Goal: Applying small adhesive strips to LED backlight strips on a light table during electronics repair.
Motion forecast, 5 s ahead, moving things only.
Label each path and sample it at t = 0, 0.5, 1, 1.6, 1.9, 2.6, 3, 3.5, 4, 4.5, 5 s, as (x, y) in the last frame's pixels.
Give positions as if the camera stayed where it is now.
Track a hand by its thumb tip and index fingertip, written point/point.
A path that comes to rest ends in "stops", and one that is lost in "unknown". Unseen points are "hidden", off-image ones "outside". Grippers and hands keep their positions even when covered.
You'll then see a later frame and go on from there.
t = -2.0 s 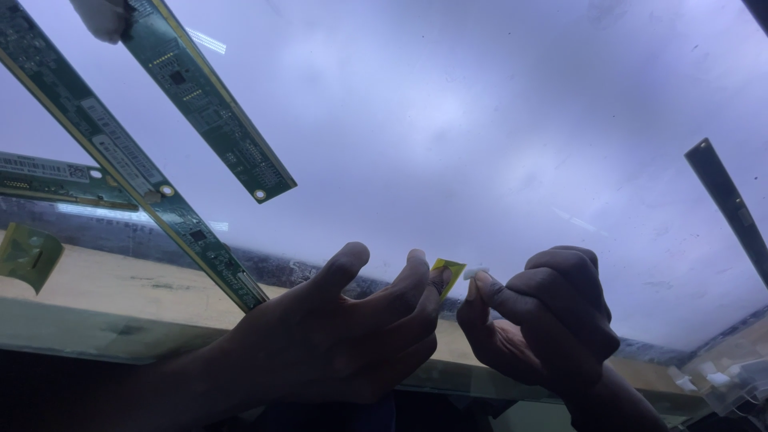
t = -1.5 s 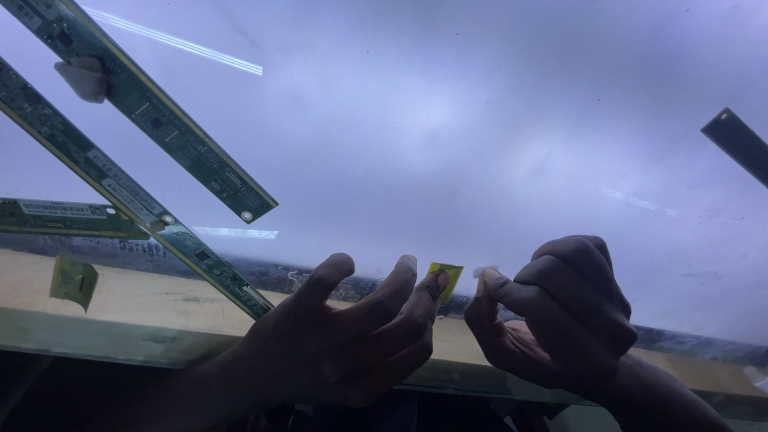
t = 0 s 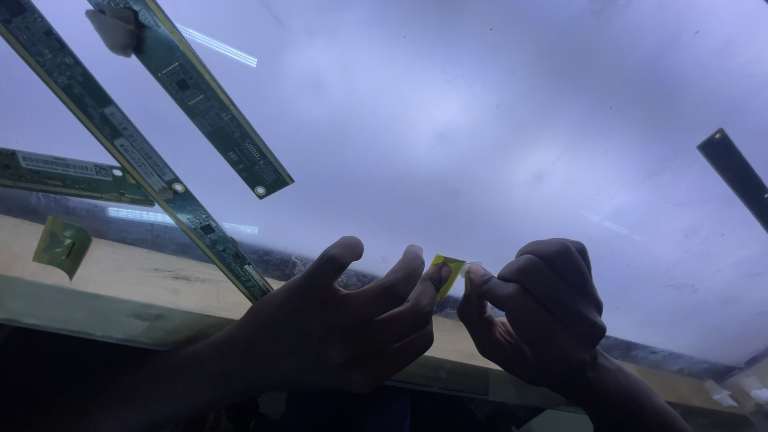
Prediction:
small yellow flexible film strip: (448, 272) (436, 264) (436, 260) (439, 259) (438, 261) (434, 266) (424, 270) (433, 310) (437, 296) (442, 305) (449, 301)
small white cotton wad: (472, 269) (473, 261) (461, 255) (463, 255) (463, 256) (453, 293) (447, 297) (480, 317) (490, 326) (497, 327) (498, 324)
left hand: (415, 318)/(410, 308) (383, 289)/(406, 288) (388, 308)/(406, 290) (395, 319)/(409, 287) (398, 312)/(406, 284) (398, 307)/(404, 289) (393, 310)/(418, 271) (395, 300)/(393, 322) (427, 317)/(405, 299) (435, 321)/(427, 293) (432, 306)/(433, 306)
right hand: (476, 264)/(481, 292) (480, 253)/(477, 278) (464, 251)/(467, 270) (467, 254)/(471, 273) (467, 254)/(471, 273) (456, 285)/(451, 296) (451, 291)/(459, 310) (486, 309)/(502, 332) (491, 326)/(495, 333) (496, 325)/(502, 329) (499, 323)/(502, 329)

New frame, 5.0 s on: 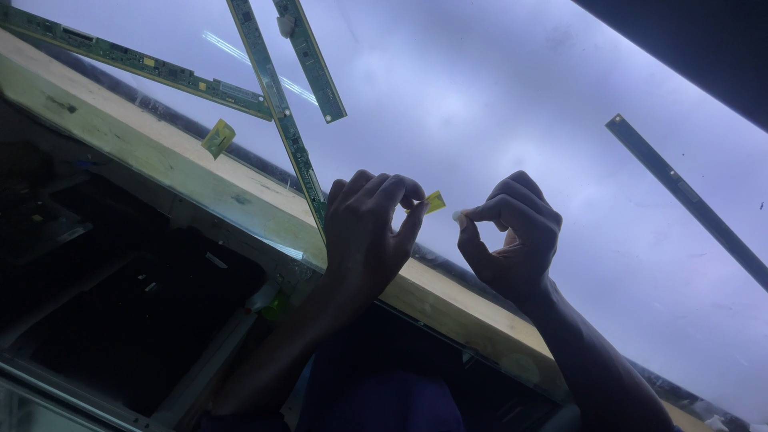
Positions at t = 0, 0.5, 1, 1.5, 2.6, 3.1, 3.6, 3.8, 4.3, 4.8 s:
small yellow flexible film strip: (432, 203) (422, 188) (413, 181) (414, 179) (414, 180) (387, 156) (430, 176) (437, 183) (397, 168) (303, 165)
small white cotton wad: (460, 216) (426, 213) (423, 213) (437, 210) (452, 201) (466, 202) (475, 202) (478, 203) (449, 201) (358, 213)
left hand: (421, 206)/(421, 203) (415, 195)/(411, 196) (405, 181)/(398, 193) (405, 179)/(400, 191) (407, 178)/(399, 185) (386, 160)/(379, 153) (431, 182)/(422, 180) (437, 185)/(424, 184) (399, 173)/(396, 155) (296, 166)/(287, 177)
right hand: (461, 217)/(461, 219) (427, 216)/(429, 225) (429, 207)/(428, 224) (446, 209)/(440, 221) (459, 201)/(459, 217) (469, 198)/(475, 213) (480, 198)/(487, 214) (483, 198)/(490, 213) (455, 198)/(457, 214) (358, 209)/(365, 214)

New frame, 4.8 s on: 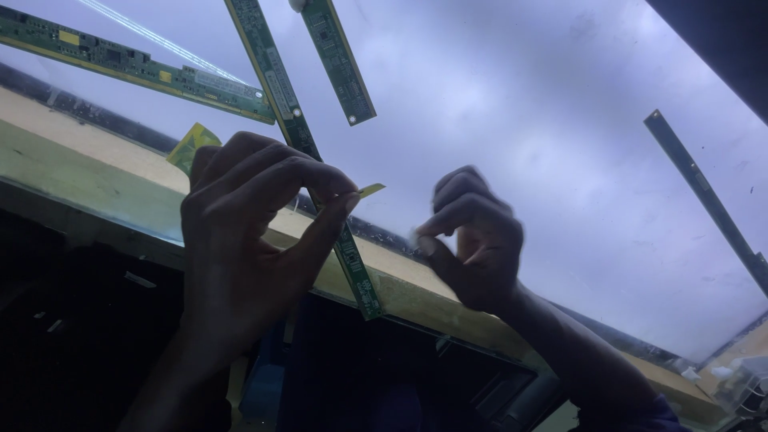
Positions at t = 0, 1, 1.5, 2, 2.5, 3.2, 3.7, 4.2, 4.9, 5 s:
small yellow flexible film strip: (368, 191) (338, 189) (466, 205) (499, 196) (501, 187) stops
small white cotton wad: (418, 238) (474, 217) (499, 302) (491, 221) hidden hidden (483, 228) (485, 220) (497, 218) (496, 211)
left hand: (357, 192)/(349, 208) (320, 179)/(315, 201) (456, 200)/(446, 210) (503, 191)/(473, 199) (493, 186)/(466, 198) (499, 180)/(466, 197) (497, 182)/(466, 195) (495, 181)/(470, 195) (501, 185)/(472, 196) (500, 185)/(471, 197)
right hand: (416, 232)/(428, 238) (466, 219)/(475, 227) (513, 301)/(520, 306) (508, 214)/(515, 232) (485, 217)/(487, 232) (483, 212)/(485, 234) (497, 218)/(494, 231) (497, 207)/(498, 222) (515, 205)/(518, 226) (516, 200)/(518, 223)

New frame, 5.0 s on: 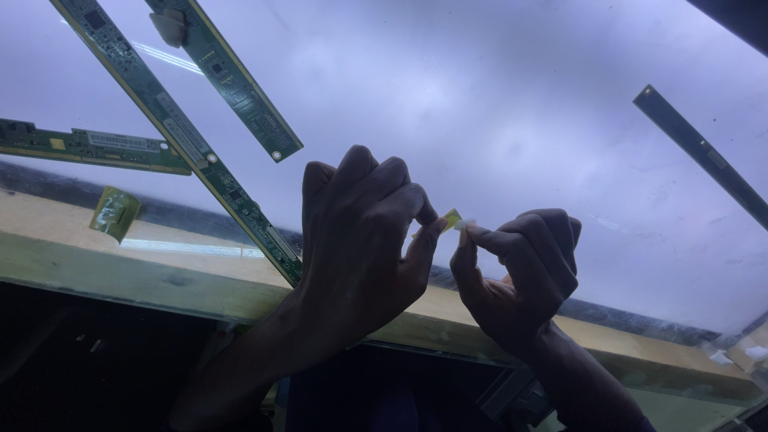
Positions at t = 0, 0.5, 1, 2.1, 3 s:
small yellow flexible film strip: (449, 220) (469, 302) outside outside outside
small white cotton wad: (464, 226) (584, 259) (594, 291) stops
left hand: (445, 215)/(412, 234) (453, 294)/(443, 304) outside outside outside
right hand: (474, 223)/(477, 251) (617, 308)/(620, 300) (424, 370)/(427, 349) outside outside

